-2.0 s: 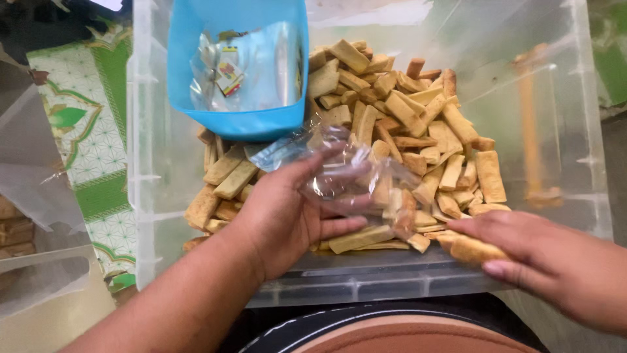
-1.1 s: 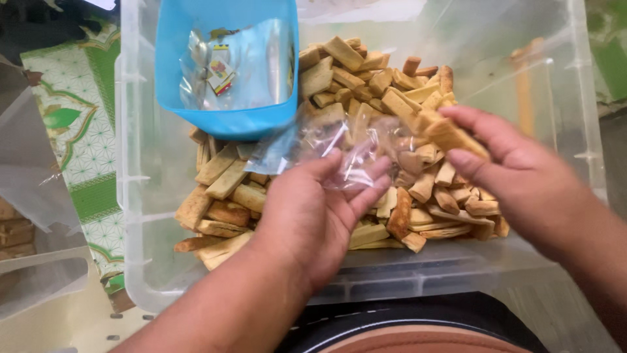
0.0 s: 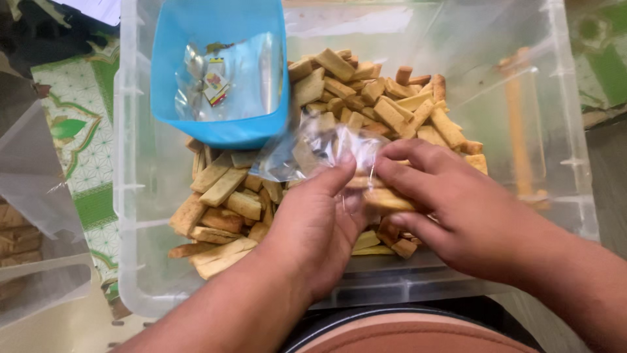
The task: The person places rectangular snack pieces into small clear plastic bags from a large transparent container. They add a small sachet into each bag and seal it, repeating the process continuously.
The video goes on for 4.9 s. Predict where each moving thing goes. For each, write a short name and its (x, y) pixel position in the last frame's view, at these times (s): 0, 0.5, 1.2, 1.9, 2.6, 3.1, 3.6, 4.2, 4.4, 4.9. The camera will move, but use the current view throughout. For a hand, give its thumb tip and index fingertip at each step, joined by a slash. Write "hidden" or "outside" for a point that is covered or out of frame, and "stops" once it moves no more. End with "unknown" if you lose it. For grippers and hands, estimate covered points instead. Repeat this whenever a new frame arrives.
small clear plastic bag: (318, 162) (321, 168) (307, 162) (334, 156) (360, 160) (355, 167) (385, 164) (382, 190) (366, 188) (354, 171)
bunch of rectangular snack pieces: (384, 194) (380, 182) (363, 191) (361, 151) (357, 156) (328, 166) (364, 171) (358, 204) (349, 205) (327, 187)
left hand: (354, 149)/(378, 146) (358, 166)/(374, 164) (342, 150)/(345, 144) (377, 157)/(394, 151) (346, 137)/(355, 133) (348, 141)/(350, 133) (317, 130)/(365, 145) (343, 166)/(367, 167) (350, 172)/(368, 170) (325, 152)/(343, 151)
right hand: (395, 214)/(370, 159) (379, 201)/(369, 162) (367, 222)/(358, 155) (383, 190)/(391, 120) (365, 196)/(382, 139) (366, 214)/(360, 157) (420, 197)/(384, 141) (407, 217)/(372, 167) (368, 235)/(347, 170) (486, 147)/(469, 121)

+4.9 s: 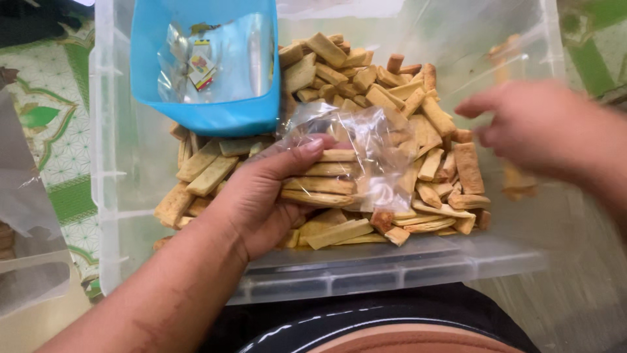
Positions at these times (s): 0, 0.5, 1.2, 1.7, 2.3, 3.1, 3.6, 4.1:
small clear plastic bag: (348, 162) (350, 162) (359, 165) (366, 192) (339, 178) (334, 173) (340, 177) (352, 186)
bunch of rectangular snack pieces: (320, 178) (323, 179) (338, 184) (343, 211) (323, 199) (317, 195) (323, 198) (331, 208)
rectangular snack piece: (468, 169) (450, 152) (426, 130) (363, 177) (333, 164) (323, 160) (331, 163) (343, 174)
rectangular snack piece: hidden hidden hidden hidden hidden (440, 142) (402, 155) (395, 163)
left hand: (317, 142)/(337, 142) (317, 145)/(331, 138) (328, 147)/(352, 146) (348, 165)/(368, 167) (319, 151)/(339, 154) (305, 145)/(327, 147) (315, 147)/(337, 151) (332, 160)/(351, 164)
right hand: (482, 136)/(465, 110) (476, 178)/(471, 159) (448, 131)/(449, 119) (390, 193)/(369, 174) (463, 195)/(447, 186) (462, 140)/(446, 127) (435, 156)/(405, 137) (420, 169)/(410, 153)

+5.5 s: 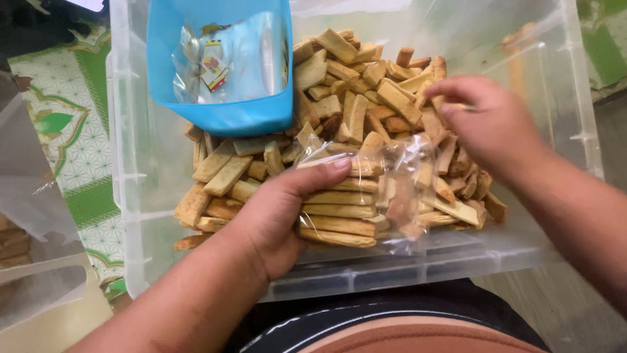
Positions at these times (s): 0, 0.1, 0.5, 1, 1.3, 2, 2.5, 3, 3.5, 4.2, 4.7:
small clear plastic bag: (362, 194) (365, 195) (356, 189) (358, 180) (351, 171) (350, 175) (359, 162) (358, 173) (358, 176) (357, 178) (357, 192)
bunch of rectangular snack pieces: (339, 219) (342, 220) (333, 211) (338, 202) (336, 196) (341, 197) (334, 189) (342, 197) (342, 202) (345, 206) (345, 222)
rectangular snack piece: (348, 184) (353, 185) (343, 178) (346, 168) (342, 161) (351, 162) (337, 153) (347, 162) (349, 167) hidden hidden
rectangular snack piece: (353, 168) (358, 170) (342, 162) (343, 152) (338, 146) (331, 148) (323, 140) (326, 149) (321, 152) (329, 143) (342, 158)
rectangular snack piece: hidden hidden (447, 126) (405, 144) (422, 147) (448, 231) (487, 179) (411, 157) (403, 145) (377, 164) (367, 179)
left hand: (346, 161)/(365, 167) (346, 163)/(363, 170) (331, 156)/(348, 162) (330, 148)/(350, 155) (322, 145)/(344, 151) (335, 145)/(351, 141) (319, 136)/(338, 137) (325, 146)/(347, 149) (332, 151)/(353, 151) (343, 153)/(362, 144) (360, 174)/(369, 155)
right hand: (451, 113)/(435, 102) (424, 122)/(426, 81) (472, 118)/(466, 116) (441, 154)/(422, 136) (456, 150)/(435, 146) (395, 171)/(405, 176) (496, 130)/(502, 122) (445, 152)/(439, 128) (437, 158)/(443, 134) (402, 175)/(412, 169) (409, 186)/(407, 180)

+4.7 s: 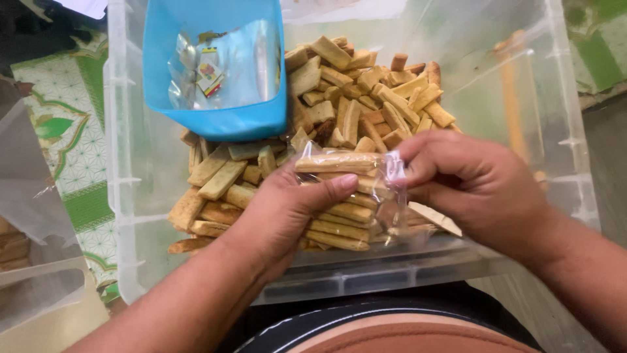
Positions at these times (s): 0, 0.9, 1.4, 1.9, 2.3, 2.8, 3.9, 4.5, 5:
small clear plastic bag: (351, 196) (355, 210) (350, 206) (337, 191) (355, 193) (358, 200) (359, 204) (357, 219) (348, 226)
bunch of rectangular snack pieces: (340, 226) (336, 236) (329, 231) (320, 215) (338, 219) (343, 228) (341, 233) (330, 250) (318, 257)
rectangular snack piece: (336, 163) (329, 169) (330, 169) (308, 157) (321, 158) (332, 164) (334, 167) (333, 175) (313, 182)
rectangular snack piece: (361, 183) (331, 181) (329, 183) (313, 169) (326, 170) (333, 177) (334, 181) (333, 190) (318, 196)
thin rectangular snack piece: hidden hidden hidden (438, 95) (420, 163) (403, 186) (386, 201) (378, 215) (344, 221)
left hand: (353, 178)/(363, 160) (356, 191)/(364, 173) (347, 190)/(336, 165) (329, 169)/(318, 147) (345, 168)/(337, 150) (352, 172)/(350, 157) (359, 191)/(349, 160) (358, 208)/(359, 175) (340, 214)/(352, 196)
right hand: (402, 190)/(400, 184) (370, 183)/(360, 172) (430, 87)/(429, 66) (447, 102)/(452, 96) (434, 177)/(428, 161) (422, 198)/(418, 179) (411, 209)/(401, 200) (399, 226)/(367, 164) (364, 223)/(339, 183)

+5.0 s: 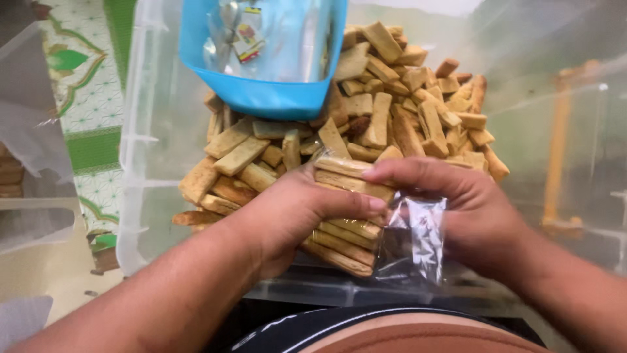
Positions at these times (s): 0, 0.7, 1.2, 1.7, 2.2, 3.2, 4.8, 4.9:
small clear plastic bag: (377, 221) (382, 217) (385, 220) (388, 219) (393, 217) (401, 219) (385, 194) (381, 185)
bunch of rectangular snack pieces: (343, 248) (347, 246) (346, 249) (350, 250) (356, 252) (364, 252) (348, 221) (339, 212)
rectangular snack piece: (350, 170) (349, 166) (359, 168) (361, 171) (365, 173) (369, 171) (352, 146) (334, 139)
rectangular snack piece: (353, 185) (353, 182) (361, 184) (360, 184) (364, 186) (369, 185) (352, 159) (336, 153)
small yellow and white sachet: (248, 39) (248, 39) (248, 39) (248, 39) (248, 39) hidden hidden (389, 27)
left hand: (376, 208)/(386, 190) (367, 194)/(376, 178) (377, 199)/(376, 170) (376, 198)/(372, 168) (380, 202)/(377, 165) (382, 197)/(375, 173) (358, 167)/(375, 160) (341, 157)/(364, 146)
right hand: (394, 221)/(374, 175) (401, 215)/(376, 168) (424, 221)/(386, 173) (319, 46)/(254, 28) (285, 64)/(216, 14) (271, 59)/(261, 49) outside (405, 15)/(404, 26)

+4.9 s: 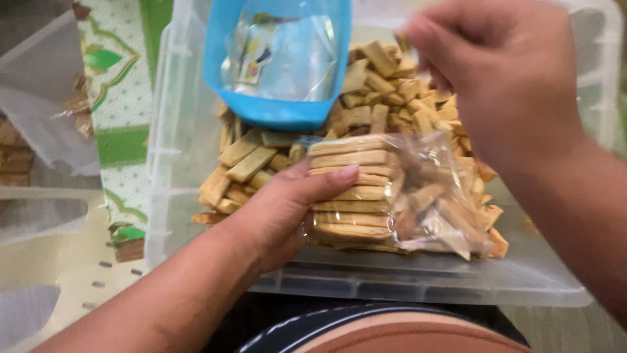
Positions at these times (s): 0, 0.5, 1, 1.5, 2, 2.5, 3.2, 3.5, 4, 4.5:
small clear plastic bag: (392, 191) (390, 173) (398, 173) (378, 196) (385, 181) (401, 189) (392, 195) (410, 200) (396, 202) (386, 175)
bunch of rectangular snack pieces: (351, 216) (358, 202) (365, 203) (347, 219) (358, 207) (370, 217) (365, 213) (405, 222) (361, 225) (369, 206)
rectangular snack piece: (348, 146) (351, 134) (360, 131) (351, 148) (356, 142) hidden hidden hidden hidden hidden
rectangular snack piece: (349, 159) (351, 148) (362, 146) (349, 162) (357, 155) hidden hidden hidden hidden hidden
small yellow and white sachet: (403, 42) (461, 158) (455, 163) (459, 176) (434, 178) (469, 204) (467, 210) (471, 210) (479, 210) (428, 166)
left hand: (355, 163)/(375, 153) (371, 176)/(357, 136) (374, 180)/(359, 127) (368, 194)/(354, 149) (365, 176)/(336, 140) (377, 180)/(381, 148) (361, 178)/(372, 163) (390, 250)/(400, 147) (371, 193)/(374, 165) (345, 153)/(367, 155)
right hand: (419, 33)/(418, 43) (482, 155)/(474, 155) (460, 172)/(446, 175) (464, 180)/(475, 188) (448, 180)/(443, 167) (439, 206)/(433, 192) (425, 187)/(432, 184) (432, 182)/(433, 167) (425, 191)/(423, 187) (446, 179)/(444, 176)

